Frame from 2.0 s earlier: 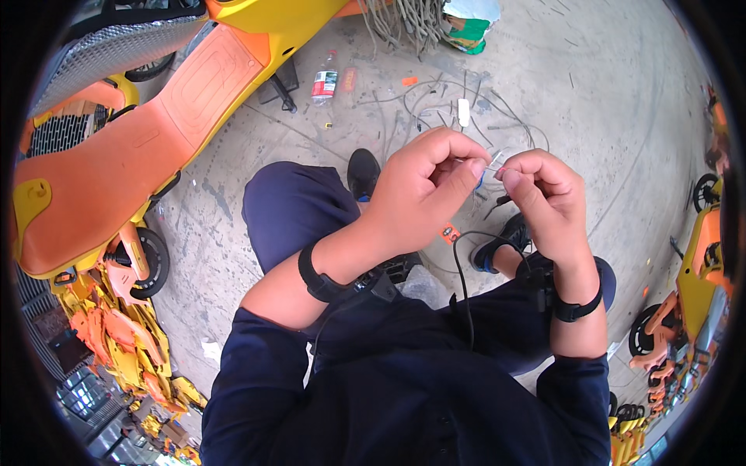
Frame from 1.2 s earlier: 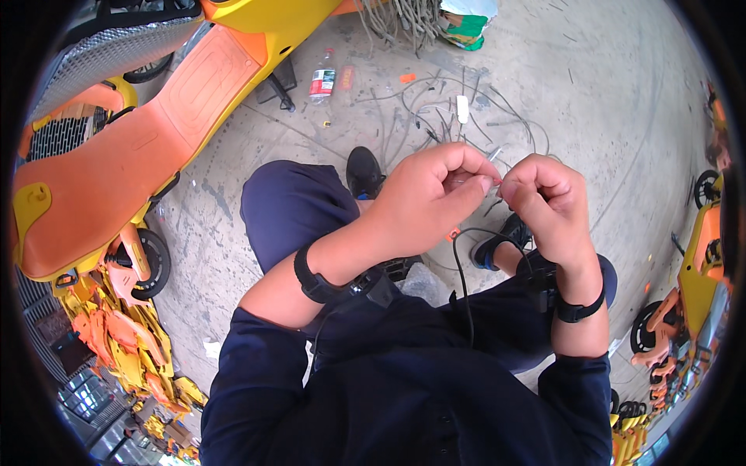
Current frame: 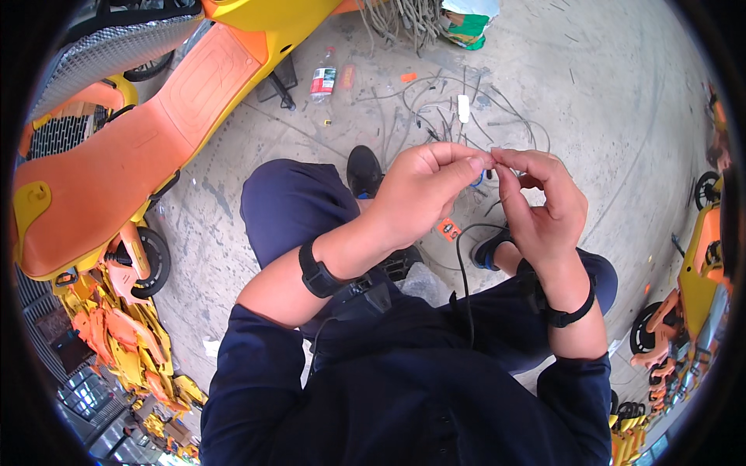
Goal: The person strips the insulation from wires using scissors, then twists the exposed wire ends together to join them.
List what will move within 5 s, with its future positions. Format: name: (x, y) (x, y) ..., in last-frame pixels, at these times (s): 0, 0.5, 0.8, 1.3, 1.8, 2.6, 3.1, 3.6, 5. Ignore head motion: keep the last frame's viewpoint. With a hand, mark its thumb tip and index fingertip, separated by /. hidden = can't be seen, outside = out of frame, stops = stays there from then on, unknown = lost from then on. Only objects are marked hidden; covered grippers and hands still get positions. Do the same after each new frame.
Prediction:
blue-handled scissors: (479, 179) (479, 179) (479, 179) (479, 179) (479, 179) (479, 179) (479, 179) (479, 179) (597, 181)
thin red wire with black end piece: (490, 164) (485, 161) (484, 160) (484, 159) (493, 163) (484, 179) (487, 149) (432, 158) (464, 113)
left hand: (478, 161)/(488, 166) (475, 165)/(486, 166) (473, 161)/(485, 165) (474, 165)/(484, 167) (479, 165)/(491, 164) (459, 161)/(469, 162) (466, 168)/(477, 136) (423, 160)/(415, 159) (443, 112)/(478, 107)
right hand: (503, 168)/(510, 155) (497, 167)/(498, 157) (493, 162)/(503, 145) (495, 161)/(503, 147) (502, 163)/(510, 139) (512, 204)/(502, 202) (511, 187)/(500, 188) (500, 141)/(498, 144) (625, 225)/(567, 190)

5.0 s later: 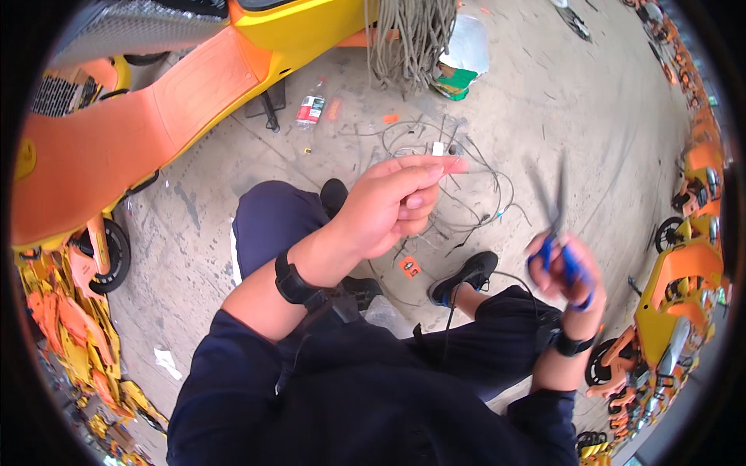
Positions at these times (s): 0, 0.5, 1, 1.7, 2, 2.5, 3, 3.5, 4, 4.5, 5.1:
blue-handled scissors: (555, 233) (487, 248) (480, 251) (478, 251) (481, 244) (483, 240) (484, 248) (486, 261) (511, 255) (483, 271) (488, 256)
thin red wire with black end piece: (451, 170) (459, 199) (457, 212) (457, 216) (456, 212) (454, 212) (454, 221) (461, 231) (455, 219) (455, 223) (455, 217)
left hand: (435, 167)/(463, 166) (456, 211)/(467, 156) (455, 230)/(468, 164) (461, 235)/(472, 178) (454, 231)/(473, 185) (453, 225)/(471, 185) (452, 229)/(472, 187) (460, 245)/(477, 179) (456, 243)/(470, 174) (459, 259)/(471, 173) (456, 247)/(465, 176)
right hand: (577, 269)/(529, 240) (491, 300)/(475, 260) (473, 292)/(476, 255) (470, 291)/(480, 254) (471, 279)/(483, 245) (477, 270)/(487, 236) (482, 284)/(486, 248) (480, 316)/(479, 270) (522, 313)/(502, 268) (480, 322)/(477, 279) (479, 285)/(488, 252)

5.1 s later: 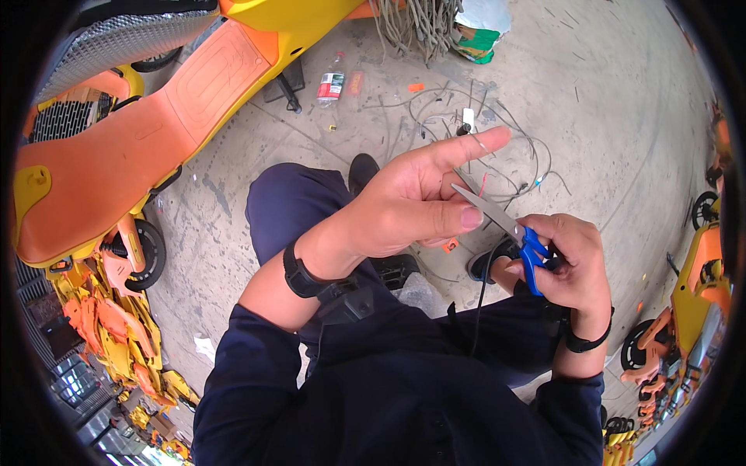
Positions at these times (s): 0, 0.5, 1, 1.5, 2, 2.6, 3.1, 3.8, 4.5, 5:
blue-handled scissors: (519, 234) (553, 227) (545, 253) (516, 248) (528, 234) (514, 225) (512, 220) (513, 219) (518, 223) (520, 223)
thin red wire with black end piece: (483, 186) (488, 190) (479, 190) (479, 211) (487, 171) (494, 176) (491, 171) (488, 170) (494, 170) (495, 174)
left hand: (483, 222)/(493, 140) (481, 223)/(494, 137) (491, 216)/(480, 111) (481, 241)/(473, 108) (470, 191)/(471, 155) (477, 180)/(483, 197) (472, 182)/(484, 196) (472, 179)/(480, 193) (479, 182)/(485, 196) (475, 184)/(490, 200)
right hand: (515, 264)/(523, 226) (541, 269)/(542, 225) (563, 322)/(531, 267) (512, 304)/(513, 260) (516, 276)/(523, 239) (501, 267)/(516, 225) (504, 256)/(519, 219) (510, 250)/(520, 214) (510, 259)/(520, 221) (508, 259)/(524, 215)

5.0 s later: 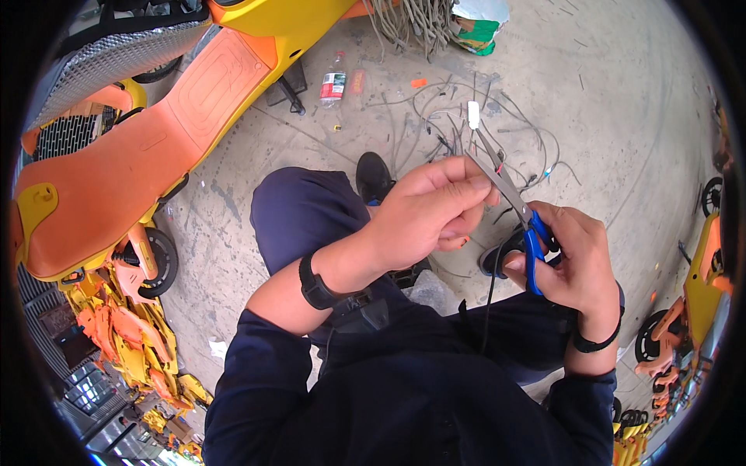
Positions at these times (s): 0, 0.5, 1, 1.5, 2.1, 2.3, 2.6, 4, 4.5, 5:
blue-handled scissors: (527, 218) (528, 216) (529, 223) (538, 243) (524, 230) (522, 229) (521, 225) (524, 242) stops
thin red wire with black end piece: (498, 169) (498, 169) (496, 182) (508, 191) (504, 192) (506, 188) (502, 184) (506, 204) (506, 199) (504, 195)
left hand: (478, 180)/(494, 196) (484, 184)/(490, 200) (485, 191)/(489, 206) (486, 205)/(487, 200) (483, 196)/(497, 199) (483, 190)/(491, 212) (481, 190)/(493, 214) (495, 214)/(498, 225) (488, 209)/(492, 221) (489, 209)/(495, 210)
right hand: (515, 255)/(531, 210) (531, 249)/(535, 204) (529, 260)/(533, 216) (530, 311)/(513, 254) (509, 277)/(525, 221) (509, 270)/(524, 220) (508, 264)/(525, 216) (502, 302)/(517, 237) (504, 270)/(525, 218) (501, 292)/(511, 237)

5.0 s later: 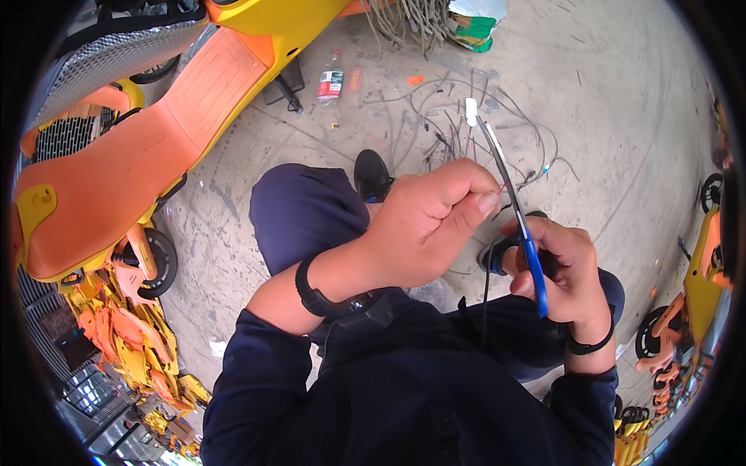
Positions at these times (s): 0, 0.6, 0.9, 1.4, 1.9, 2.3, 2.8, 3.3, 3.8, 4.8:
blue-handled scissors: (523, 231) (542, 240) (525, 234) (537, 258) (484, 176) (473, 187) (466, 187) (481, 163) stops
thin red wire with black end piece: (502, 189) (511, 190) (510, 192) (469, 141) (431, 133) (421, 148) (425, 151) (470, 170) (495, 234) (510, 193)
left hand: (487, 202)/(493, 204) (491, 209)/(498, 202) (493, 208)/(495, 200) (458, 160)/(467, 157) (418, 154)/(427, 146) (406, 163)/(416, 150) (414, 166)/(420, 156) (449, 177)/(458, 171) (460, 234)/(482, 228) (493, 224)/(506, 205)
right hand: (501, 287)/(510, 232) (545, 301)/(511, 259) (503, 287)/(518, 228) (541, 299)/(534, 252) (474, 180)/(490, 181) (464, 192)/(479, 190) (454, 188)/(468, 190) (489, 78)/(475, 78) (506, 236)/(497, 243) (521, 222)/(538, 208)

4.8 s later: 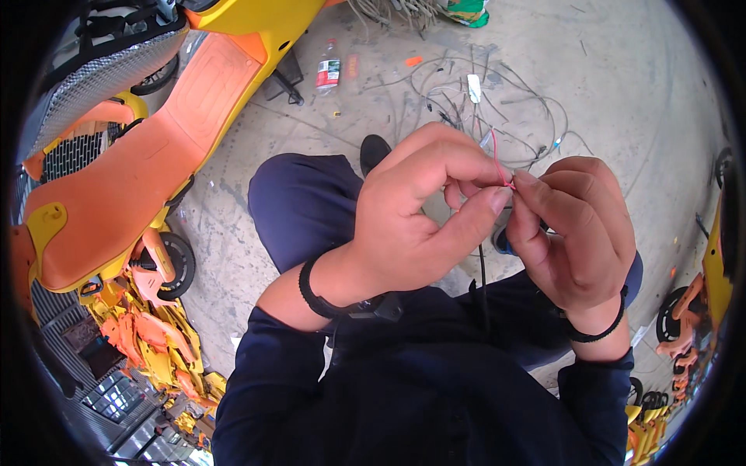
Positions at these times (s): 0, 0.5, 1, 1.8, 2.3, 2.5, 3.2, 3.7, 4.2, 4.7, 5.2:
thin red wire with black end piece: (499, 163) (485, 162) (506, 180) (487, 174) (466, 171) (473, 170) (463, 178) (490, 166) (494, 166) (491, 162) (490, 162)
left hand: (485, 199)/(495, 177) (478, 178)/(478, 167) (500, 205)/(502, 194) (484, 194)/(491, 188) (467, 194)/(471, 182) (472, 196)/(479, 179) (479, 197)/(485, 183) (477, 195)/(487, 174) (478, 191)/(485, 174) (484, 184)/(484, 171) (483, 186)/(486, 175)
right hand: (516, 196)/(532, 178) (505, 203)/(510, 189) (513, 206)/(506, 206) (511, 209)/(505, 215) (509, 225)/(496, 211) (510, 219)/(506, 200) (505, 223)/(493, 208) (501, 203)/(509, 184) (502, 195)/(515, 175) (502, 194)/(510, 184) (502, 195)/(510, 183)

